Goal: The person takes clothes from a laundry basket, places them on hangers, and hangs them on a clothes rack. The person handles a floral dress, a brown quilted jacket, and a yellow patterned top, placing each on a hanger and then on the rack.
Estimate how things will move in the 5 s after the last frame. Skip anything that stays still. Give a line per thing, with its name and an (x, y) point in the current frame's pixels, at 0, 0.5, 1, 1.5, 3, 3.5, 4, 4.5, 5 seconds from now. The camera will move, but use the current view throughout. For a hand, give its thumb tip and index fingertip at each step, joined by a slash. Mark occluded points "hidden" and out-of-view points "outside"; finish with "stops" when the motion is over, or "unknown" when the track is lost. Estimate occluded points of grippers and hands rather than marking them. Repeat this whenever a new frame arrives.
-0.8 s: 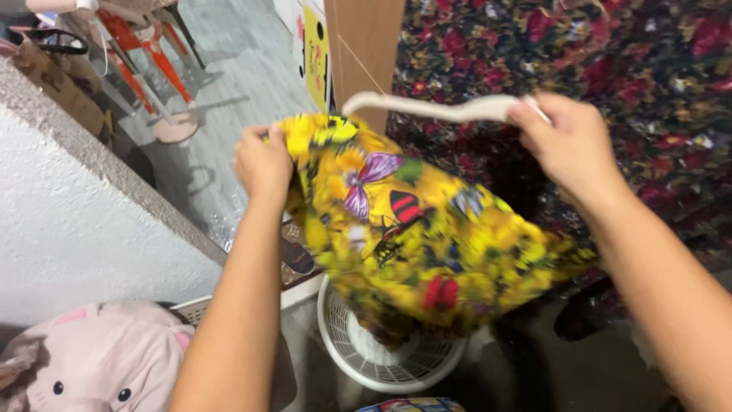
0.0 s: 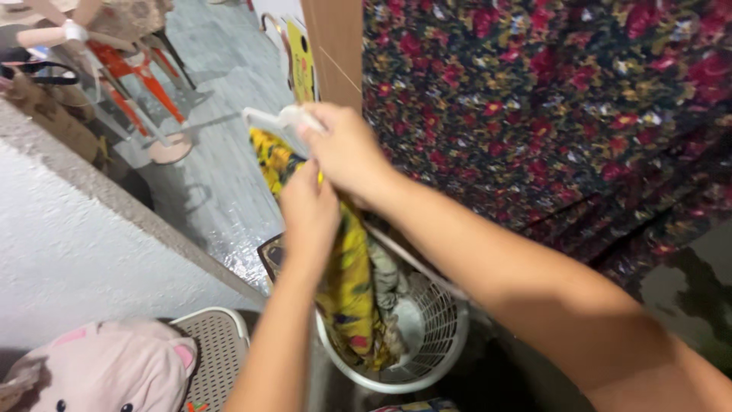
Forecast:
yellow butterfly-print garment: (341, 269) (375, 250) (360, 217) (380, 220) (367, 150) (273, 220) (259, 230) (361, 201) outside
white plastic hanger: (300, 118) (351, 86) (368, 56) outside (186, 86) outside outside outside outside
left hand: (343, 176)/(337, 170) (428, 244)/(413, 211) (456, 215)/(445, 163) (386, 111)/(391, 106) (174, 89)/(204, 118) outside/(169, 15) outside (361, 20)/(357, 11) outside
right hand: (300, 130)/(290, 113) (349, 93)/(332, 79) (392, 56)/(378, 45) outside (432, 88)/(423, 46) (380, 255)/(370, 238) (367, 354)/(364, 337) (410, 77)/(397, 76) outside

